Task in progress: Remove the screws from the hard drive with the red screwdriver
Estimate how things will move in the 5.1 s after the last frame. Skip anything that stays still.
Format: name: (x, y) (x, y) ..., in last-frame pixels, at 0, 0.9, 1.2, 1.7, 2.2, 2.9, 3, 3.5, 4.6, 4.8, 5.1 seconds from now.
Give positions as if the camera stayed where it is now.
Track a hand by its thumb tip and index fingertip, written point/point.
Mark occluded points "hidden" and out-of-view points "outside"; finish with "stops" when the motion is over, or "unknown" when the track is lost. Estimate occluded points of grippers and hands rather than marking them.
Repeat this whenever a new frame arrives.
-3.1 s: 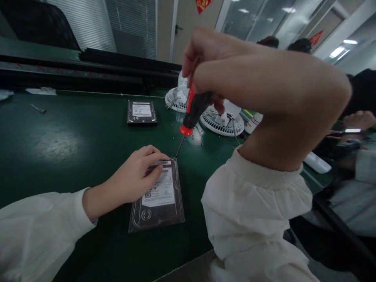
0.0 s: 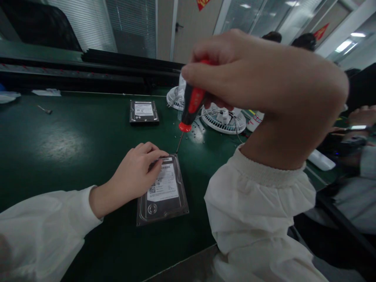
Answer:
right hand: (186, 72)/(204, 93) (189, 83)/(204, 90) (187, 75)/(206, 91) (198, 81)/(214, 97) (195, 78)/(199, 87) (194, 88)/(198, 82) (187, 86)/(192, 85) (186, 83)/(175, 69) (183, 86)/(176, 82) (190, 88)/(176, 80) (191, 88)/(176, 77)

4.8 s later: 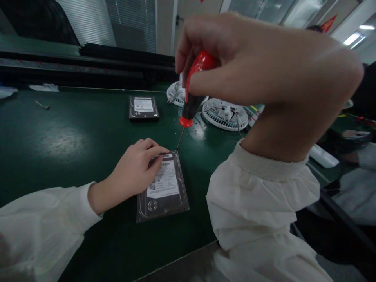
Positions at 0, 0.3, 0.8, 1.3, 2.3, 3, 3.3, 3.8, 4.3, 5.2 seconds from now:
right hand: (191, 79)/(176, 71) (192, 79)/(175, 68) (189, 77)/(178, 68) (188, 72)/(179, 70) (186, 74)/(174, 76) (196, 80)/(176, 65) stops

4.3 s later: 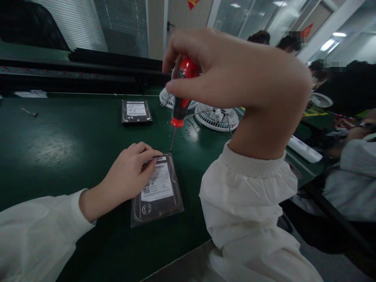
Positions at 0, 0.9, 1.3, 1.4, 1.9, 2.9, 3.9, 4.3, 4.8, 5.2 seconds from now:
red and black screwdriver: (180, 111) (181, 111) (179, 111) (180, 112) (170, 110) (179, 112) (181, 111) (181, 112) (178, 108) (178, 110)
right hand: (172, 83)/(163, 71) (175, 83)/(165, 71) (175, 86)/(165, 78) (169, 83)/(165, 75) (165, 78)/(166, 68) (174, 83)/(168, 76) (181, 81)/(169, 72) (175, 81)/(170, 72) (183, 83)/(168, 75) (179, 79)/(169, 78)

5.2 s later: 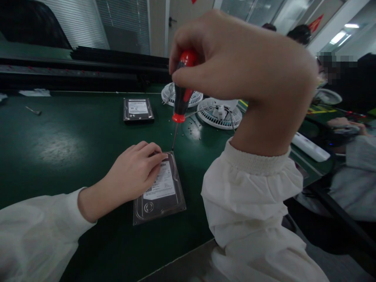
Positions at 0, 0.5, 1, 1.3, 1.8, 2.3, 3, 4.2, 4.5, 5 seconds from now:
right hand: (181, 74)/(171, 74) (180, 74)/(169, 77) (178, 77)/(170, 76) (183, 82)/(169, 77) (186, 81)/(174, 77) (184, 78)/(173, 75) (180, 88)/(178, 78) (184, 79)/(174, 73) (181, 77)/(175, 72) (182, 78)/(172, 74)

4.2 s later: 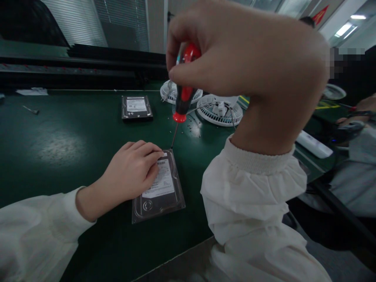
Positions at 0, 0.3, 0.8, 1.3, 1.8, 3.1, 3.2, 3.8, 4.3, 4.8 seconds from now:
right hand: (180, 74)/(171, 68) (178, 71)/(172, 67) (179, 73)/(169, 69) (178, 80)/(164, 79) (175, 71)/(169, 71) (174, 83)/(166, 75) (177, 86)/(165, 75) (173, 83)/(167, 68) (184, 81)/(167, 56) (184, 78)/(170, 67)

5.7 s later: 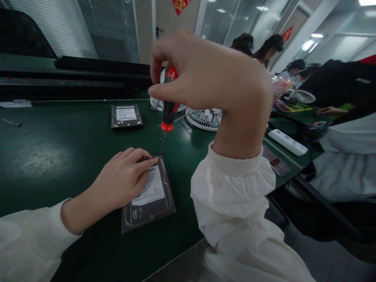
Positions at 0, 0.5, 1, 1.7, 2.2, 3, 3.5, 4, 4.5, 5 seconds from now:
red and black screwdriver: (169, 116) (170, 114) (170, 114) (170, 115) (171, 116) (183, 107) (190, 135) (186, 175) stops
right hand: (156, 90)/(154, 83) (165, 95)/(156, 82) (167, 93)/(157, 81) (164, 90)/(154, 82) (169, 98)/(157, 89) (190, 83)/(178, 71) (197, 139)/(194, 136) (188, 195)/(188, 188) (173, 144)/(175, 134) (171, 146)/(172, 136)

